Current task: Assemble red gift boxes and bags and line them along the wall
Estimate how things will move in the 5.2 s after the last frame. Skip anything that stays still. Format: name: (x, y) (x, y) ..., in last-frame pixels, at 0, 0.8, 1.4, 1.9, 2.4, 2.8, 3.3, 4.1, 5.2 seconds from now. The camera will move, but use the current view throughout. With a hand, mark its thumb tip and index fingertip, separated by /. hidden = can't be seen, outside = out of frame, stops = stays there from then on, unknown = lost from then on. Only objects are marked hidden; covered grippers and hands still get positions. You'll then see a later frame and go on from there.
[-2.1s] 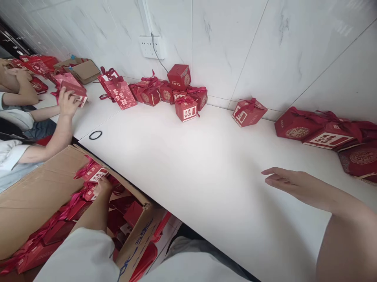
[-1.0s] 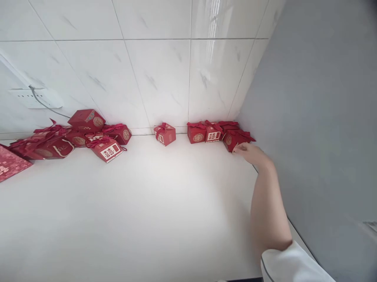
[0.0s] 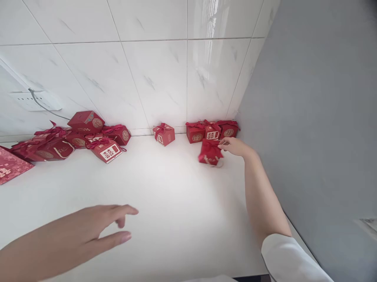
red gift box with ribbon bow and gold cord handle: (210, 153) (180, 167) (177, 183) (178, 183) (178, 183) (178, 188) (179, 185) (177, 188) (174, 181)
right hand: (220, 144)/(221, 144) (191, 164)/(194, 169) (188, 166)/(184, 171) (193, 174)/(187, 172) (183, 175)/(192, 179) (181, 174)/(191, 178) (182, 171)/(192, 177) (184, 177)/(193, 181) (184, 173)/(187, 176)

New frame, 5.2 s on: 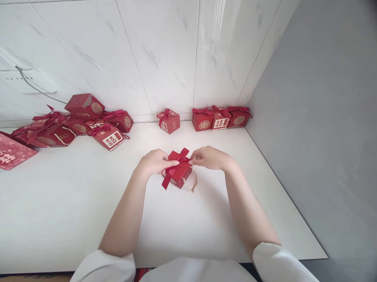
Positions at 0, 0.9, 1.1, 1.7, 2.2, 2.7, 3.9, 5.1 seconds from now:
left hand: (180, 164)/(167, 171) (178, 165)/(167, 171) (178, 165)/(169, 172) (178, 165)/(161, 165) (177, 165)/(160, 166) (178, 167)/(160, 165) (180, 163)/(176, 163) (170, 169)/(172, 165)
right hand: (190, 163)/(193, 165) (196, 162)/(199, 163) (195, 157)/(196, 159) (174, 180)/(168, 177) (177, 185)/(170, 185) (170, 193)/(164, 196) (189, 154)/(189, 159) (200, 156)/(197, 158)

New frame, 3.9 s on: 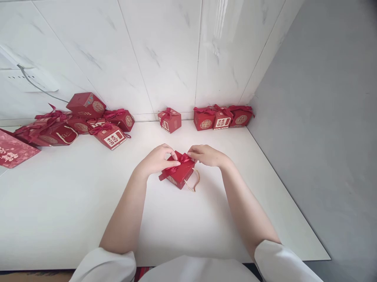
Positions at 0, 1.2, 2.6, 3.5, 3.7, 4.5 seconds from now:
red gift box with ribbon bow and gold cord handle: (180, 170) (181, 174) (181, 178) (186, 180) (188, 184) (190, 182)
left hand: (181, 162)/(177, 162) (172, 168)/(173, 164) (177, 173)/(171, 177) (182, 167)/(176, 177) (181, 169)/(178, 180) (181, 171)/(177, 183)
right hand: (190, 153)/(190, 158) (202, 155)/(199, 158) (185, 172)/(192, 174) (191, 170)/(198, 178) (194, 175)/(203, 183) (195, 173)/(206, 182)

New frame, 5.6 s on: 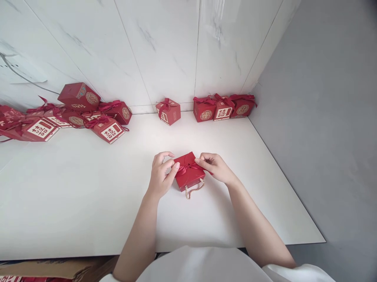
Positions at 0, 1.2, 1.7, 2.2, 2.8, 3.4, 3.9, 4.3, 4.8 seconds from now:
left hand: (176, 164)/(174, 173) (184, 166)/(181, 165) (175, 172)/(170, 178) (179, 172)/(174, 181) (176, 174)/(170, 183) (173, 163)/(171, 160) (189, 166)/(189, 166) (193, 169)/(192, 169) (172, 158)/(174, 156)
right hand: (197, 160)/(204, 167) (199, 172)/(197, 173) (198, 158)/(194, 157) (188, 165)/(185, 158) (188, 165)/(186, 160) (208, 150)/(204, 157) (203, 168)/(200, 168) (193, 159)/(200, 163) (203, 147)/(200, 148)

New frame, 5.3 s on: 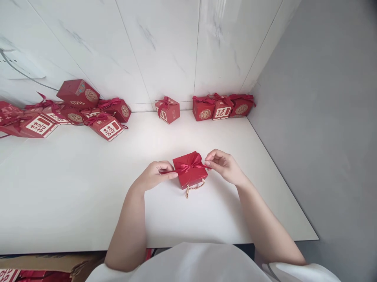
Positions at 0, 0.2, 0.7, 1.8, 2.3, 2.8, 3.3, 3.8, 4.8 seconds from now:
left hand: (177, 172)/(172, 178) (169, 163)/(168, 174) (155, 181)/(159, 189) (188, 172)/(192, 169) (189, 168)/(193, 166) (189, 165)/(185, 160) (193, 163)/(183, 155) (193, 165)/(184, 157) (188, 168)/(185, 171)
right hand: (208, 164)/(208, 161) (209, 160)/(210, 159) (208, 159)/(210, 160) (201, 180)/(196, 178) (205, 183)/(199, 180) (233, 194)/(223, 192) (206, 166)/(205, 166) (203, 185)/(203, 187) (205, 165)/(204, 169)

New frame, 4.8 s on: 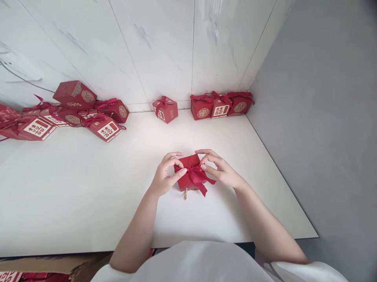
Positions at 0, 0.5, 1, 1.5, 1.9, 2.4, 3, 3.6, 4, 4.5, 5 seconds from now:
red gift box with ribbon bow and gold cord handle: (190, 172) (192, 175) (192, 176) (193, 175) (192, 172) (193, 174) (194, 176) (181, 158) (184, 154) (186, 151) (189, 153)
left hand: (185, 169)/(183, 171) (184, 170)/(179, 179) (185, 170)/(179, 180) (186, 170)/(178, 179) (184, 162)/(182, 164) (198, 170)/(189, 161) (179, 200)/(179, 153) (171, 163)/(173, 151) (172, 162)/(175, 147) (175, 160)/(173, 146) (183, 169)/(173, 145)
right hand: (202, 165)/(201, 169) (203, 166)/(208, 175) (204, 167)/(209, 175) (203, 166)/(207, 175) (209, 158)/(207, 167) (206, 158)/(207, 171) (214, 184)/(199, 150) (191, 172)/(187, 150) (195, 161)/(189, 148) (197, 157)/(191, 145) (205, 152)/(192, 145)

